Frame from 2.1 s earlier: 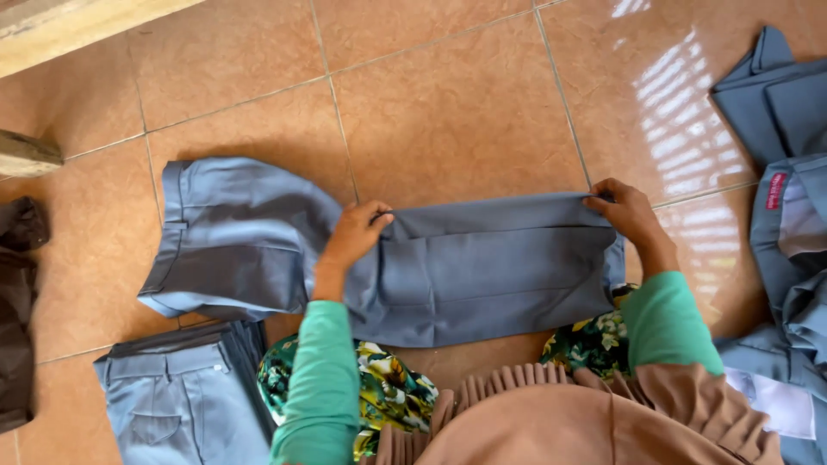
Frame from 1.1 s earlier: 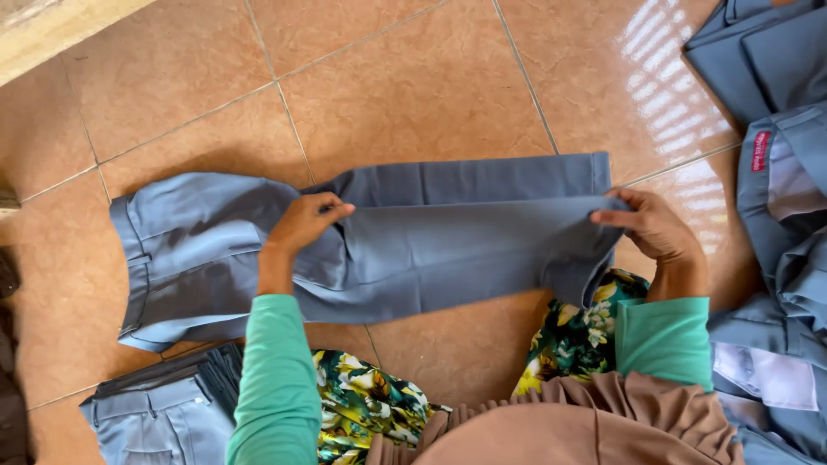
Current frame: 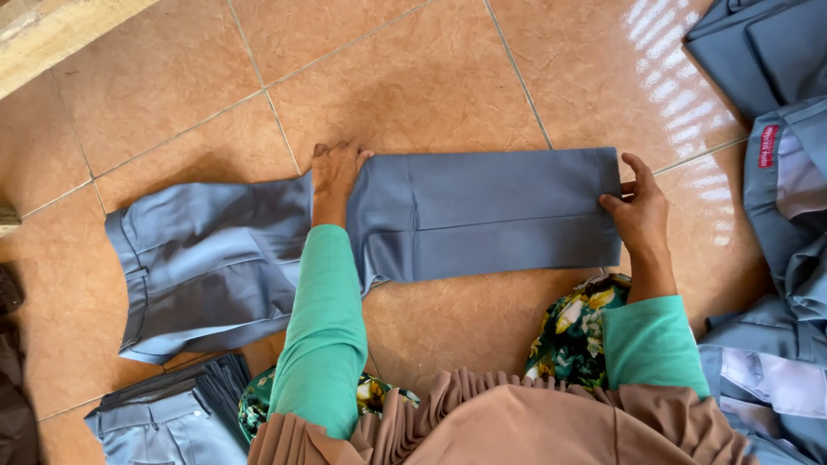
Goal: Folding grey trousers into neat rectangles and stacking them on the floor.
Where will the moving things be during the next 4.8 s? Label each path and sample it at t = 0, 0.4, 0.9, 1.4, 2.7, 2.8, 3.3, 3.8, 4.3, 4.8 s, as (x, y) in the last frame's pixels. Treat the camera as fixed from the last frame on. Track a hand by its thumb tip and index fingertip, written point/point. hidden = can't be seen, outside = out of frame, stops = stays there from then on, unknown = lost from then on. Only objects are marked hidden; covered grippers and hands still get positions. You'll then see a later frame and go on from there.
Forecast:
grey trousers: (368, 226) (376, 232) (408, 226) (414, 220) (391, 234) (390, 232) (390, 232) (400, 240) (408, 238) (410, 241)
left hand: (371, 152)/(356, 153) (389, 182)/(386, 167) (452, 235)/(447, 213) (483, 275)/(479, 257) (212, 308)/(197, 329) (209, 308)/(188, 333) (375, 305)/(374, 296) (355, 315)/(349, 314) (399, 306)/(390, 294) (478, 278)/(461, 238)
right hand: (601, 200)/(624, 156) (584, 215)/(611, 204) (664, 170)/(676, 152) (570, 197)/(577, 168) (454, 272)/(459, 240) (455, 274)/(463, 240) (470, 287)/(471, 280) (476, 291)/(477, 292) (528, 228)/(529, 222) (640, 204)/(680, 189)

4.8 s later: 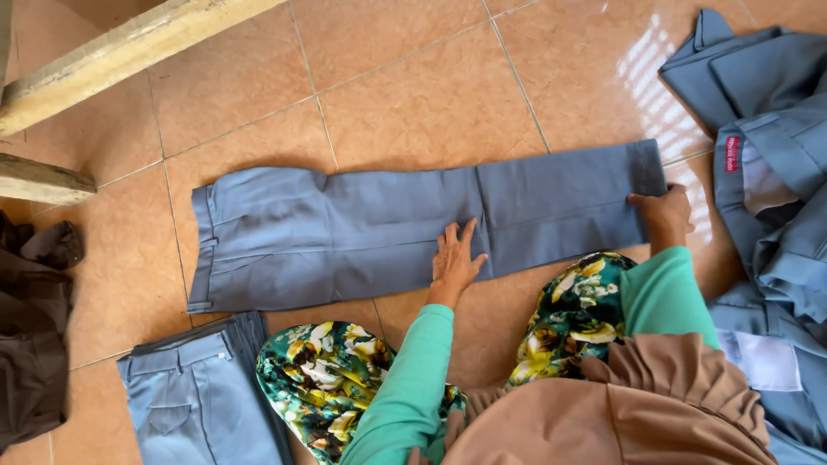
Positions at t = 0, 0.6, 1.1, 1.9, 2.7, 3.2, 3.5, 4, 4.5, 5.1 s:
grey trousers: (426, 226) (450, 218) (379, 226) (383, 219) (378, 217) (421, 245) (408, 249) (405, 248) (420, 241) (427, 238)
left hand: (484, 256)/(472, 221) (510, 255)/(524, 223) (367, 236)/(375, 248) (439, 231)/(429, 206) (417, 245)/(394, 222) (473, 284)/(482, 270) (348, 262)/(370, 250) (342, 292)/(334, 282) (386, 288)/(359, 258) (391, 266)/(371, 249)
right hand: (629, 197)/(664, 188) (658, 168)/(646, 141) (404, 226)/(423, 198) (444, 222)/(448, 200) (517, 237)/(539, 219) (496, 231)/(507, 201) (369, 288)/(379, 235) (467, 285)/(459, 259) (485, 252)/(490, 226) (477, 200)/(476, 179)

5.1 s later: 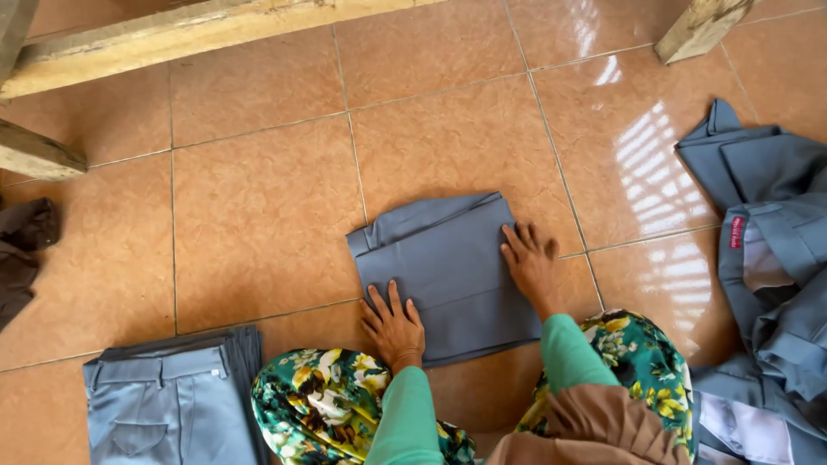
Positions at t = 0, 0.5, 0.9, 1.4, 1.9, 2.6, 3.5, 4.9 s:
grey trousers: (448, 278) (450, 277) (447, 277) (446, 276) (442, 276) (444, 279) (425, 293) (442, 267)
left hand: (409, 301)/(391, 281) (408, 300)/(391, 279) (408, 301)/(391, 278) (408, 302)/(392, 280) (406, 303)/(390, 283) (399, 307)/(363, 303) (415, 261)/(414, 245) (363, 314)/(361, 307)
right hand: (502, 247)/(504, 226) (491, 223)/(499, 201) (506, 196)/(506, 176) (485, 231)/(480, 209) (486, 295)/(489, 271) (471, 373)/(476, 308) (480, 333)/(489, 308) (516, 329)/(531, 298)

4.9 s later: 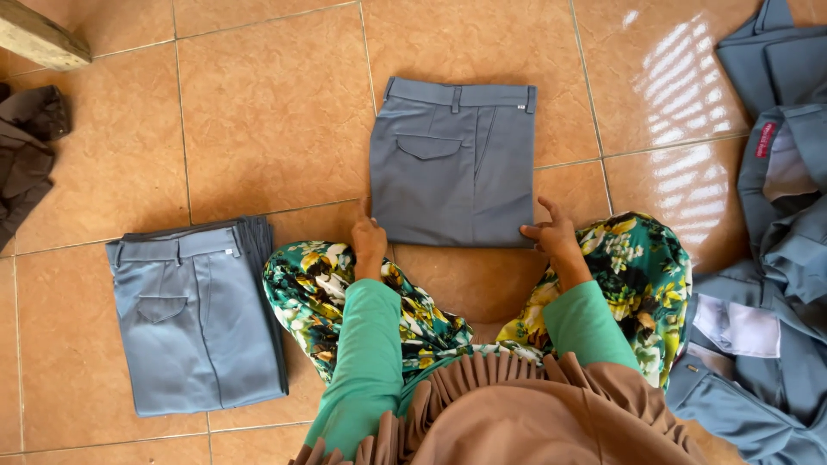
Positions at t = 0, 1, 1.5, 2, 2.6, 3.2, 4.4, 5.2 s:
grey trousers: (452, 165) (456, 182) (389, 193) (170, 322) (192, 322) (195, 308) stops
left hand: (372, 213)/(370, 207) (458, 223)/(442, 227) (314, 221)/(307, 207) (170, 400)/(149, 405) (195, 396)/(159, 425) (209, 284)/(177, 279) (342, 193)/(318, 172) (543, 167)/(534, 140)
right hand: (523, 228)/(541, 200) (531, 216)/(533, 216) (457, 147)/(456, 132) (226, 251)/(234, 225) (242, 265)/(248, 232) (226, 284)/(191, 263) (356, 193)/(351, 156) (577, 181)/(605, 156)

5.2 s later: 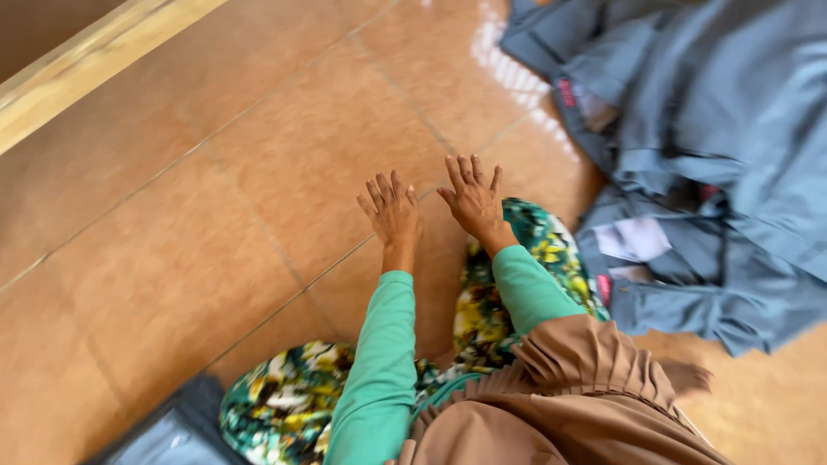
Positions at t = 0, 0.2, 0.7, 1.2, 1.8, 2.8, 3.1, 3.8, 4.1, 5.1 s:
grey trousers: (756, 116) (756, 116) (756, 116) outside (748, 95) (680, 91) (639, 132) (610, 141) (590, 156) (425, 206)
left hand: (410, 190)/(392, 173) (513, 175)/(503, 151) (621, 238)/(619, 214) (625, 237)/(600, 198) (521, 133)/(516, 139) (454, 147)/(431, 171) (431, 203)/(414, 204) (415, 201)/(404, 205) (382, 208)/(374, 212) (296, 333)/(255, 333)
right hand: (439, 189)/(448, 158) (531, 180)/(552, 154) (696, 210)/(735, 194) (600, 149)/(612, 121) (558, 181)/(556, 147) (502, 62)/(530, 61) (450, 191)/(451, 158) (442, 181)/(444, 179) (424, 219)/(415, 201) (356, 283)/(344, 277)

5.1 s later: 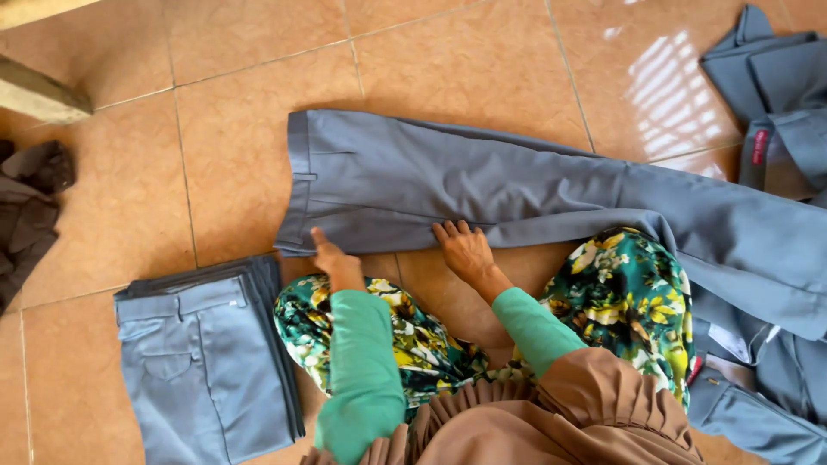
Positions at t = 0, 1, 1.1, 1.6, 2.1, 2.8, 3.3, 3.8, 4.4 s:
grey trousers: (562, 196) (422, 189) (424, 189) (429, 198) (425, 187) (450, 175) (428, 187) (431, 194) (455, 189)
left hand: (360, 257)/(324, 239) (330, 247)/(297, 243) (323, 223)/(289, 246) (416, 159)/(415, 140) (386, 128)/(381, 126) (446, 224)/(479, 186) (444, 238)/(473, 213) (445, 256)/(470, 225) (462, 162)/(463, 144)
right hand: (447, 239)/(437, 227) (479, 244)/(456, 220) (482, 248)/(458, 221) (611, 166)/(611, 144) (642, 196)/(662, 188) (698, 113)/(722, 81) (652, 215)/(683, 209) (656, 216)/(680, 201) (680, 190)/(695, 183)

